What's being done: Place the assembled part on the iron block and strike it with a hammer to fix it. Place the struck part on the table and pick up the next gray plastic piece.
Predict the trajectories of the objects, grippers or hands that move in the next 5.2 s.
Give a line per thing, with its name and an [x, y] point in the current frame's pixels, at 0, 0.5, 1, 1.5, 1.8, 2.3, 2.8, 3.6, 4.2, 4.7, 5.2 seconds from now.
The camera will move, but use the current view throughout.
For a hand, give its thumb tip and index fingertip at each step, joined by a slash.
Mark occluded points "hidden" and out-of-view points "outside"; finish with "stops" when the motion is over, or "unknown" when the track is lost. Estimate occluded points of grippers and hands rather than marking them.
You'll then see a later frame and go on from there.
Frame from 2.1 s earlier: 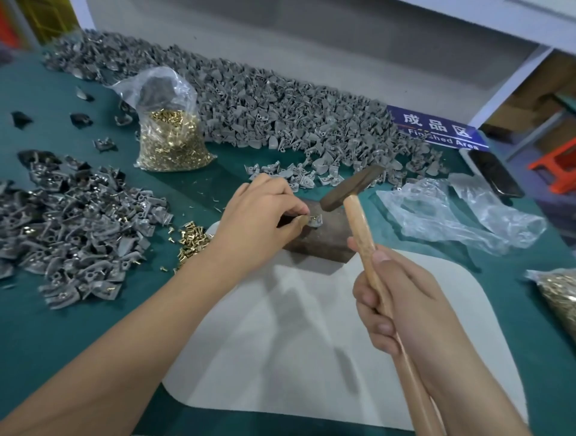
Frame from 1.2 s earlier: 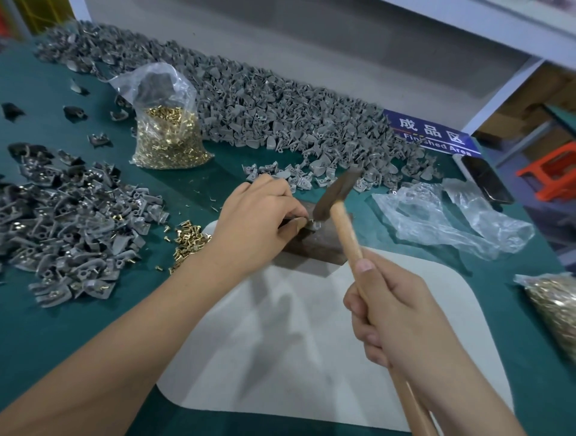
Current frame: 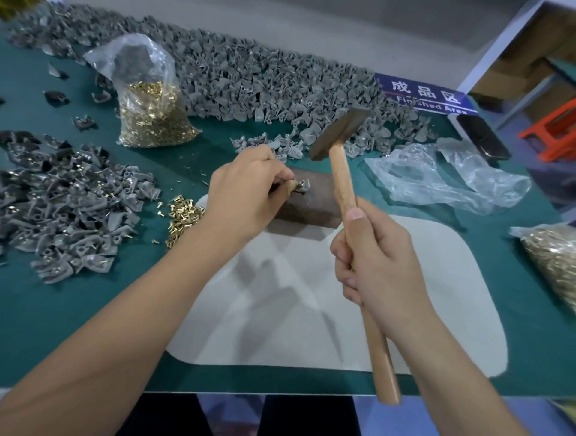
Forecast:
wooden-handled hammer: [348, 205] [355, 200] [360, 199] [340, 210] [345, 209] [387, 211] [369, 218] [348, 241] [376, 245] [364, 240] [364, 240]
small gray plastic piece: [302, 186] [302, 186] [302, 185] [298, 188] [300, 188] [299, 181] [293, 204] [297, 209] [288, 226] [68, 207] hidden
left hand: [291, 177]/[293, 174] [293, 178]/[294, 176] [293, 175]/[293, 176] [291, 178]/[293, 174] [292, 177]/[294, 175] [287, 176]/[289, 175] [282, 199]/[285, 202] [284, 198]/[286, 199] [275, 224]/[278, 225] [75, 194]/[75, 198] [59, 190]/[61, 186]
right hand: [350, 212]/[337, 232] [358, 207]/[351, 230] [361, 209]/[355, 238] [351, 217]/[336, 235] [354, 214]/[340, 233] [371, 206]/[364, 219] [354, 213]/[347, 224] [349, 239]/[346, 280] [369, 221]/[378, 242] [179, 201]/[191, 211] [149, 197]/[153, 196]

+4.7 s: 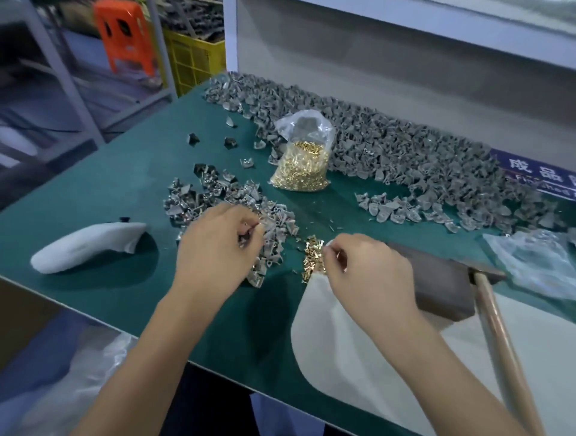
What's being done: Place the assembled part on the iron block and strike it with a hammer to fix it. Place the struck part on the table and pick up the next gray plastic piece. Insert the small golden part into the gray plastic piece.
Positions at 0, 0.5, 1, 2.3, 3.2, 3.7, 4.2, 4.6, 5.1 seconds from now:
small gray plastic piece: hidden hidden hidden hidden hidden hidden hidden [390, 213] [434, 264]
left hand: [260, 224]/[257, 226] [248, 218]/[249, 215] [285, 212]/[284, 213] [288, 197]/[286, 203] [279, 207]/[277, 208] [330, 208]/[330, 211] [396, 213]/[391, 210] [390, 214]/[387, 211] [429, 268]/[431, 259]
right hand: [329, 244]/[332, 254] [294, 233]/[294, 232] [301, 231]/[309, 235] [325, 222]/[321, 224] [290, 230]/[293, 231] [344, 224]/[347, 228] [445, 223]/[450, 218] [452, 235]/[458, 231] [459, 254]/[465, 249]

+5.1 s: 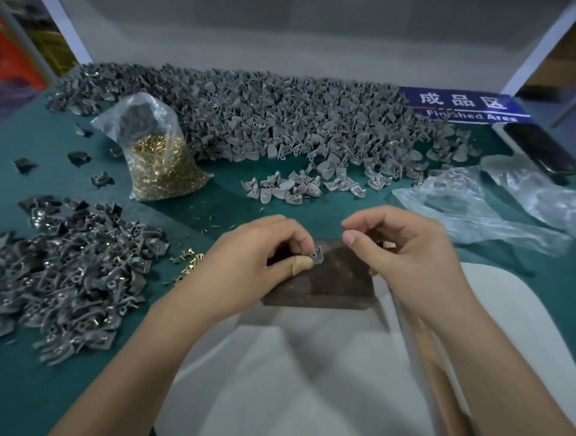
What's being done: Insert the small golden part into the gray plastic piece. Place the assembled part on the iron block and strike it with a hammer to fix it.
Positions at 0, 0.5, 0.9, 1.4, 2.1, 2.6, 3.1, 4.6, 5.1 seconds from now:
wooden-handled hammer: [430, 355] [430, 355] [430, 355] [430, 355] [430, 355] [430, 355] [430, 355] [424, 351] [444, 296]
small gray plastic piece: [316, 256] [317, 258] [317, 253] [311, 247] [314, 244] [315, 242] [315, 244] [321, 252] [313, 260]
left hand: [311, 262]/[312, 250] [309, 262]/[310, 247] [307, 252]/[308, 247] [307, 253]/[313, 238] [308, 247]/[313, 236] [314, 248]/[319, 236] [314, 250]/[317, 239] [316, 251]/[317, 248] [307, 261]/[306, 259]
right hand: [343, 234]/[344, 229] [331, 239]/[332, 237] [330, 244]/[327, 244] [323, 250]/[322, 252] [327, 243]/[326, 245] [327, 245]/[323, 244] [328, 245]/[323, 247] [377, 248]/[378, 233] [453, 295]/[420, 297]

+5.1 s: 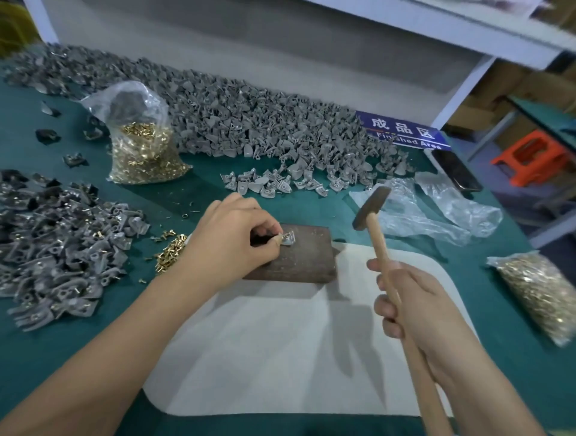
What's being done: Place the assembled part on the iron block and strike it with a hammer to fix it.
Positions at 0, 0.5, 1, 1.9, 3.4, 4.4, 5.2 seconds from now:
wooden-handled hammer: [385, 270] [340, 276] [337, 273] [344, 265] [339, 256] [329, 260] [328, 262]
right hand: [391, 266]/[368, 269] [352, 282]/[317, 279] [348, 276]/[315, 271] [351, 264]/[337, 262] [352, 267]/[342, 243] [342, 270]/[336, 237] [343, 270]/[333, 240]

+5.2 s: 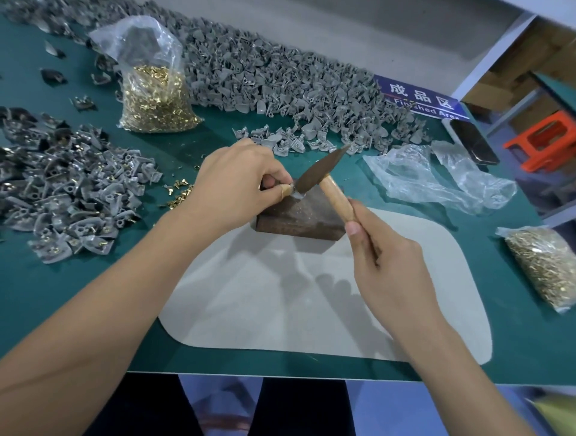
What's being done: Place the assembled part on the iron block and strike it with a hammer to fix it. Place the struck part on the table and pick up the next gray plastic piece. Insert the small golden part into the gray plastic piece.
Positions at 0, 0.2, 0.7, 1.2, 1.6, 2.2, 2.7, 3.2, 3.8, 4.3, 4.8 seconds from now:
wooden-handled hammer: [346, 210] [347, 208] [369, 201] [364, 224] [367, 248] stops
small gray plastic piece: [297, 193] [297, 193] [298, 191] [221, 158] hidden hidden hidden hidden hidden hidden hidden
small gray plastic piece: hidden hidden hidden hidden hidden hidden hidden [246, 136] [293, 146] [299, 150] [307, 141]
left hand: [289, 184]/[294, 182] [291, 184]/[293, 183] [292, 183]/[295, 182] [209, 161]/[207, 163] [81, 180]/[79, 179] [84, 153]/[80, 164] [216, 133]/[211, 155] [247, 139]/[247, 125] [294, 159]/[290, 136] [303, 160]/[295, 137] [297, 143]/[303, 133]
right hand: [358, 223]/[349, 194] [360, 218]/[351, 188] [382, 213]/[372, 188] [375, 227]/[371, 212] [204, 183]/[198, 186] [152, 220]/[157, 223] [259, 158]/[261, 153] [298, 165]/[295, 158] [309, 158]/[303, 148] [302, 168]/[308, 135] [309, 151]/[316, 133]

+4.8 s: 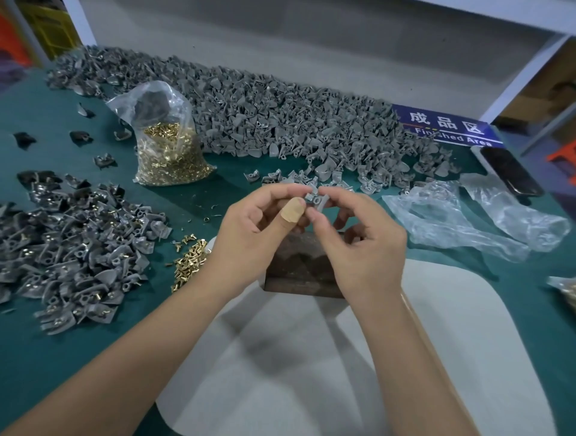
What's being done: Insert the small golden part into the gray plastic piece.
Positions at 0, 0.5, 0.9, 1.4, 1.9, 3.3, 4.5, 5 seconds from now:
wooden-handled hammer: [423, 337] [423, 337] [423, 337] [423, 337] [423, 337] [423, 337] [392, 285] [410, 264]
small gray plastic piece: [314, 200] [309, 206] [304, 208] [304, 206] [298, 207] [306, 214] [314, 246] [310, 244]
left hand: [302, 203]/[309, 192] [297, 200]/[305, 195] [292, 201]/[299, 199] [293, 202]/[302, 195] [290, 206]/[295, 199] [301, 215]/[305, 206] [312, 241]/[315, 237] [303, 241]/[304, 235]
right hand: [317, 209]/[324, 190] [318, 212]/[320, 200] [327, 208]/[324, 194] [328, 205]/[323, 194] [324, 207]/[319, 200] [320, 215]/[317, 214] [388, 283]/[399, 281] [405, 251]/[383, 243]

